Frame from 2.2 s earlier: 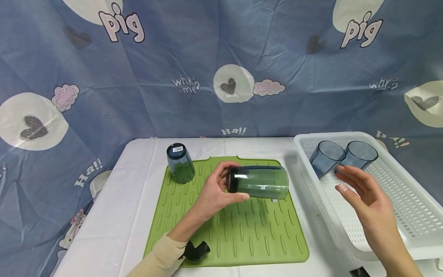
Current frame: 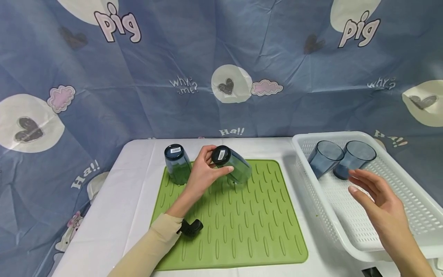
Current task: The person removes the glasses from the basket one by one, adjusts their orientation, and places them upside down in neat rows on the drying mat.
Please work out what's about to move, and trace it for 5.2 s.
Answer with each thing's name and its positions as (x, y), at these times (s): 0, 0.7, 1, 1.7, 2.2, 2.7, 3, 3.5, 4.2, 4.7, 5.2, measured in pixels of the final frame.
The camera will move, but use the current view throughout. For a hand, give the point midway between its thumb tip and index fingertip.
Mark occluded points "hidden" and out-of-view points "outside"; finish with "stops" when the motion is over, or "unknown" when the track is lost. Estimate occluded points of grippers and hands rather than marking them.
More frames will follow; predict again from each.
blue translucent glass: (232, 164) (237, 162) (239, 162) stops
left hand: (221, 157) (231, 154) (233, 154) (239, 154) (239, 154) (240, 155) (237, 154) (231, 157) (234, 166) (240, 175) (242, 181)
right hand: (347, 181) (347, 181) (347, 181) (346, 182) (345, 182) (346, 183) (346, 183) (345, 182) (355, 177) (364, 157) (365, 150)

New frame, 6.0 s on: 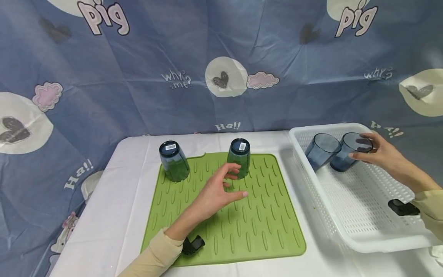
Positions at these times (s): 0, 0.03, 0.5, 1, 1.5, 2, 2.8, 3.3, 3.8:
blue translucent glass: (351, 152) (351, 151) (350, 152) (349, 153) (356, 151) (362, 147) (373, 135) (366, 134) (351, 138)
left hand: (239, 180) (239, 180) (237, 180) (233, 181) (232, 182) (229, 180) (234, 180) stops
right hand: (351, 144) (351, 144) (350, 144) (350, 144) (361, 142) (369, 137) (379, 123) (378, 125) (367, 132)

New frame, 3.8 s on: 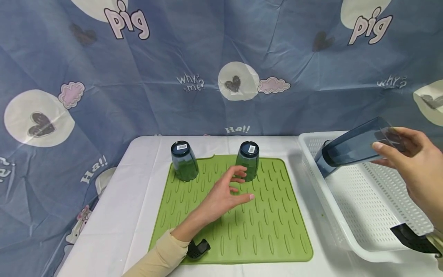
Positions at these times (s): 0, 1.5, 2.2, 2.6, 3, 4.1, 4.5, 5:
blue translucent glass: (363, 143) (321, 167) (295, 176) (285, 181) (279, 184) (267, 191) (258, 196) (248, 194)
left hand: (245, 182) (254, 180) (255, 183) (256, 185) (257, 187) (249, 188) (244, 190) (234, 187)
right hand: (379, 139) (337, 166) (313, 175) (301, 179) (296, 183) (302, 180) (323, 174) (334, 169)

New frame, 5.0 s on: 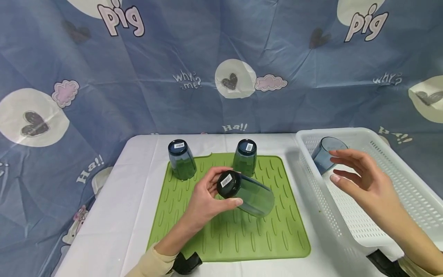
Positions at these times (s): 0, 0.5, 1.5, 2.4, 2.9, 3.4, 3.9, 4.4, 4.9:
blue translucent glass: (246, 192) (231, 188) (206, 194) (179, 202) (173, 207) stops
left hand: (231, 185) (219, 181) (200, 185) (174, 194) (168, 198) (164, 200) (163, 198) (163, 195) (162, 187)
right hand: (330, 166) (336, 152) (344, 144) (346, 143) (348, 145) (351, 143) (349, 147) (349, 147) (344, 149)

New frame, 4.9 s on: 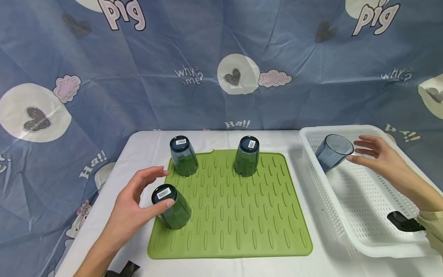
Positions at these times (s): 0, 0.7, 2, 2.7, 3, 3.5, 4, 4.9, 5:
blue translucent glass: (334, 152) (334, 152) (335, 152) (352, 146) (357, 142) (360, 139) (355, 142) (344, 146) (343, 147)
left hand: (164, 184) (199, 187) (233, 194) (243, 194) (246, 193) (250, 191) (252, 189) (260, 186) (261, 185)
right hand: (350, 147) (344, 148) (332, 147) (356, 140) (364, 138) (371, 139) (374, 142) (367, 145) (363, 145)

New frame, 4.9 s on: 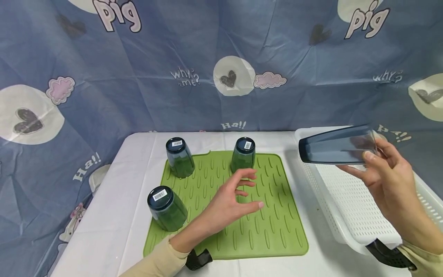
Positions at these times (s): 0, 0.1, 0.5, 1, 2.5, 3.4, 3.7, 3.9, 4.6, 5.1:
blue translucent glass: (338, 146) (337, 147) (331, 152) (315, 162) (290, 178) (283, 179) (277, 186) (273, 189) (258, 193) (253, 198)
left hand: (256, 187) (257, 186) (261, 184) (265, 181) (267, 182) (262, 181) (261, 184) (261, 185) (255, 186) (255, 190)
right hand: (360, 145) (356, 145) (350, 153) (335, 161) (304, 173) stops

